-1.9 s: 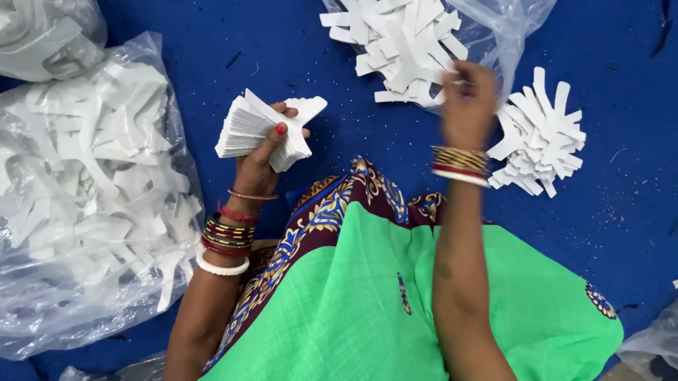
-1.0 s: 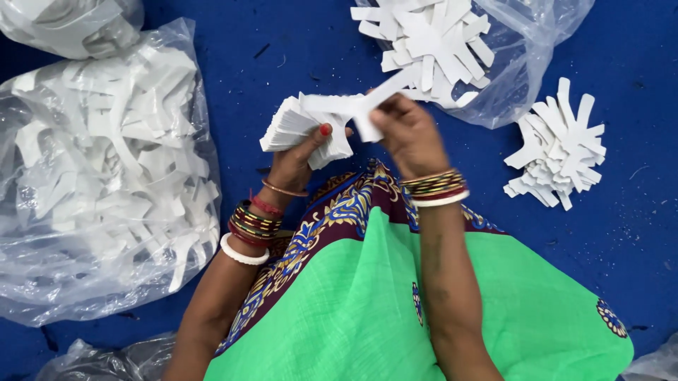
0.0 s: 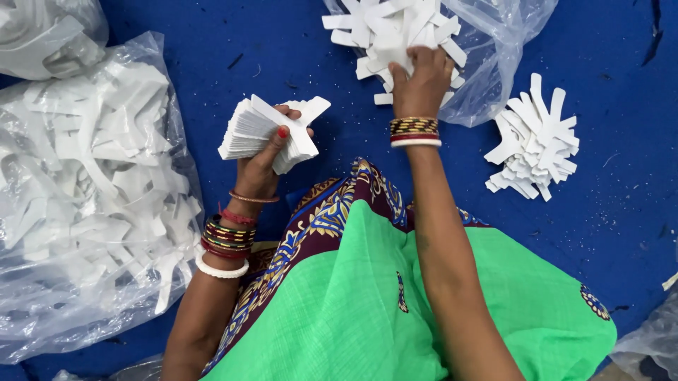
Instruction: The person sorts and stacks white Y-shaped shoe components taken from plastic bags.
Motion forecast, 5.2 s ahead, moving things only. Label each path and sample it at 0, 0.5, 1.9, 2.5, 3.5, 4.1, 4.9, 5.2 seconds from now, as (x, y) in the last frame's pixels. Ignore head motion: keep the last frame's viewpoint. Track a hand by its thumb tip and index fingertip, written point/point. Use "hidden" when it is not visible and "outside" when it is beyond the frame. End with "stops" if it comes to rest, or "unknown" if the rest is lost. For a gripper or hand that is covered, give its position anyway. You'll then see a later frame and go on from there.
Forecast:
white Y-shaped piece: (396, 53) (401, 89) hidden hidden hidden hidden hidden hidden
white Y-shaped piece: hidden hidden (412, 62) (487, 113) hidden hidden hidden hidden
white Y-shaped piece: hidden hidden hidden (434, 103) (426, 108) (412, 99) (310, 120) hidden
left hand: (285, 130)/(287, 109) (287, 130)/(290, 108) (284, 128)/(284, 107) (291, 127)/(291, 106) (289, 129)/(289, 107) (295, 133)/(294, 112) (303, 139)/(294, 104) (288, 138)/(287, 118)
right hand: (391, 67)/(410, 55) (409, 100)/(411, 83) (411, 78)/(423, 78) (515, 114)/(513, 105) (434, 109)/(443, 101) (413, 98)/(428, 69) (310, 132)/(317, 97) (309, 128)/(311, 87)

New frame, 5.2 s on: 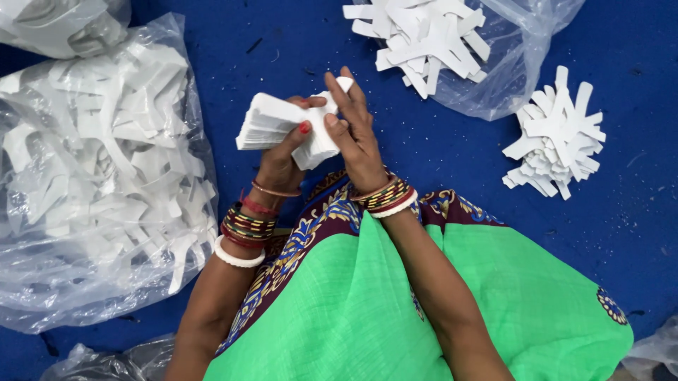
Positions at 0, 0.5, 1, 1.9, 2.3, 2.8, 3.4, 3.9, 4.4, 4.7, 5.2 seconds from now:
thick stack of white Y-shaped pieces: (293, 125) (291, 122) (286, 125) (307, 124) (319, 120) (305, 121) (295, 118) (297, 119) (291, 120) stops
white Y-shaped piece: hidden hidden (418, 37) (336, 118) (347, 123) hidden hidden hidden hidden hidden hidden
white Y-shaped piece: hidden hidden hidden hidden hidden hidden (458, 67) (473, 93) hidden hidden hidden
white Y-shaped piece: hidden hidden hidden (438, 45) (438, 45) (438, 45) (438, 45) (438, 45) (438, 45) (431, 39) (403, 67)
left hand: (307, 126)/(307, 106) (305, 125)/(301, 105) (300, 127)/(296, 106) (321, 129)/(324, 108) (335, 137)/(334, 101) (319, 128)/(325, 107) (307, 120)/(308, 100) (305, 124)/(314, 101) (301, 122)/(308, 100) (296, 125)/(302, 102) (301, 121)/(309, 101)
right hand: (329, 117)/(333, 76) (417, 77)/(417, 59) (430, 60)/(439, 55) (349, 103)/(357, 98) (362, 111)/(380, 88) (387, 86)/(407, 67) (449, 81)/(457, 82) (509, 92)/(510, 91) (504, 86)/(504, 84) (422, 54)/(438, 30) (418, 77)/(426, 69)

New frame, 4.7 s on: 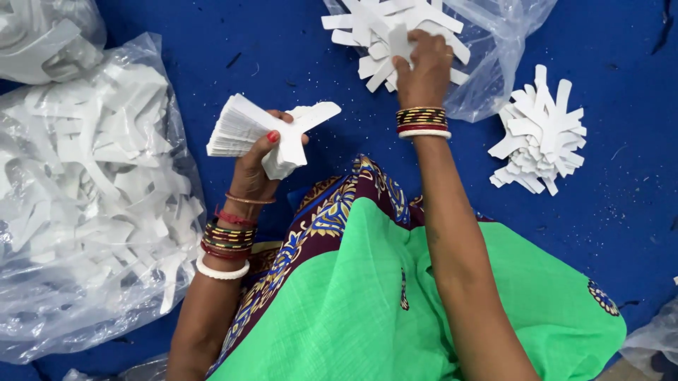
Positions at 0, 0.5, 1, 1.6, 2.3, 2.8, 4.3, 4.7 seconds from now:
thick stack of white Y-shaped pieces: (268, 133) (273, 132) (271, 137) (267, 133) (295, 141) (282, 135) (277, 133) (278, 131)
white Y-shaped piece: (400, 44) (362, 76) (285, 137) hidden hidden hidden hidden hidden
white Y-shaped piece: hidden hidden hidden (410, 33) (326, 140) hidden hidden hidden
white Y-shaped piece: hidden hidden hidden hidden hidden (410, 49) (500, 139) (500, 139)
white Y-shaped piece: hidden hidden hidden hidden hidden hidden (408, 43) (428, 100)
left hand: (276, 136)/(282, 114) (282, 132)/(290, 113) (281, 139)/(286, 119) (275, 134)/(276, 113) (312, 152)/(309, 126) (295, 140)/(300, 118) (292, 136)/(292, 114) (292, 134)/(293, 113)
right hand: (397, 59)/(410, 36) (388, 83)/(394, 74) (311, 150)/(305, 146) (407, 51)/(411, 29) (336, 131)/(332, 125) (396, 67)/(397, 62) (400, 60)/(413, 40) (447, 118)/(451, 96)

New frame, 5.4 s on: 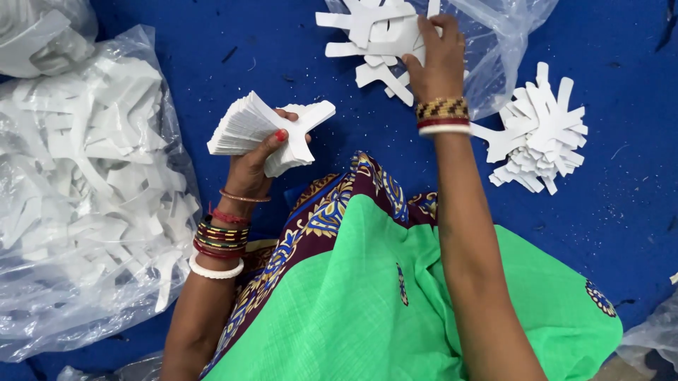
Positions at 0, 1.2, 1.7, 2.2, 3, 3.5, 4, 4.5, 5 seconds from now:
thick stack of white Y-shaped pieces: (269, 132) (271, 133) (273, 140) (205, 66) (191, 37) stops
white Y-shaped piece: (406, 44) (293, 136) hidden hidden hidden hidden hidden hidden hidden
white Y-shaped piece: (418, 40) (418, 40) (418, 40) (418, 40) (418, 40) (427, 49) (428, 84) (331, 124) (544, 92)
left hand: (284, 135)/(285, 113) (288, 135)/(293, 116) (271, 145)/(292, 123) (204, 70)/(207, 66) (207, 87)/(204, 118) (292, 118)/(282, 127) (354, 138)/(342, 91) (321, 113)/(345, 96) (306, 111)/(334, 97)
right hand: (406, 53)/(420, 23) (311, 165)/(307, 157) (318, 121)/(296, 116) (241, 64)/(261, 33) (478, 101)/(499, 75) (444, 71)/(450, 56) (412, 102)/(424, 83) (401, 106)/(401, 98) (592, 91)/(594, 94)

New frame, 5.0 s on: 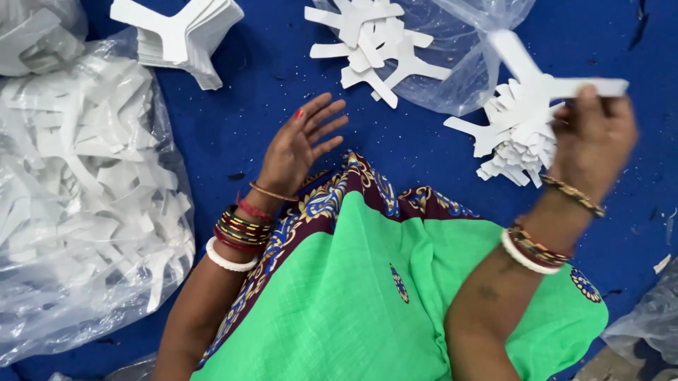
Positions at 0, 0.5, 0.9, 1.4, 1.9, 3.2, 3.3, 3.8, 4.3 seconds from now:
white Y-shaped piece: (408, 65) (428, 64) (423, 80) (302, 123) (304, 124) hidden hidden hidden hidden
white Y-shaped piece: (363, 75) (363, 75) (363, 75) (374, 77) (345, 116) hidden hidden hidden hidden
white Y-shaped piece: hidden hidden hidden hidden hidden (407, 104) (390, 113) (315, 137) hidden
white Y-shaped piece: hidden hidden hidden hidden hidden hidden hidden (389, 56) (442, 57)
left hand: (301, 110)/(329, 95) (315, 121)/(330, 113) (321, 123)/(342, 116) (288, 110)/(317, 109) (296, 117)/(322, 103) (297, 115)/(318, 110) (302, 118)/(324, 108) (294, 121)/(317, 107) (304, 137)/(316, 109)
right hand: (585, 88)/(587, 91) (415, 64)/(434, 46) (420, 79)/(434, 74) (392, 94)/(410, 83) (383, 110)/(383, 99) (423, 88)/(420, 83) (402, 92)/(399, 86) (393, 65)/(397, 52) (453, 84)/(459, 72)

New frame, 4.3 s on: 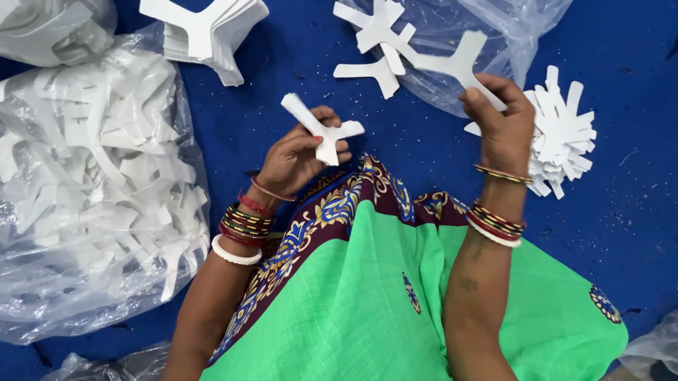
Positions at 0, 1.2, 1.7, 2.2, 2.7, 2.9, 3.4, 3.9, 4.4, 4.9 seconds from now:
thin stack of white Y-shaped pieces: (326, 134) (307, 133) (320, 131) (316, 130) (314, 130) (318, 128) (313, 128) (311, 128) (306, 119) outside
white Y-shaped piece: hidden (377, 55) (485, 80) hidden hidden hidden hidden hidden hidden hidden
white Y-shaped piece: hidden (380, 33) (380, 33) (380, 33) (464, 55) (574, 108) (569, 132) (569, 132) hidden hidden
white Y-shaped piece: (382, 72) (382, 72) (382, 72) (382, 72) (382, 72) (382, 72) (382, 72) (386, 77) (618, 113) hidden
clear plastic bag of white pieces: (477, 37) (477, 37) (477, 37) (477, 37) (477, 37) (477, 37) (477, 37) (477, 37) (477, 37) outside
left hand: (317, 139)/(331, 112) (301, 130)/(312, 117) (316, 129)/(327, 117) (313, 128)/(322, 115) (309, 127)/(317, 115) (313, 125)/(320, 113) (309, 124)/(315, 111) (307, 123)/(316, 110) (302, 115)/(309, 104) outside
right hand: (470, 92)/(477, 80) (379, 69)/(394, 50) (460, 82)/(479, 68) (414, 86)/(411, 87) (457, 49)/(475, 37) (581, 104)/(607, 97) (474, 84)/(477, 82) (387, 88)/(399, 86) (604, 135)/(621, 137) outside

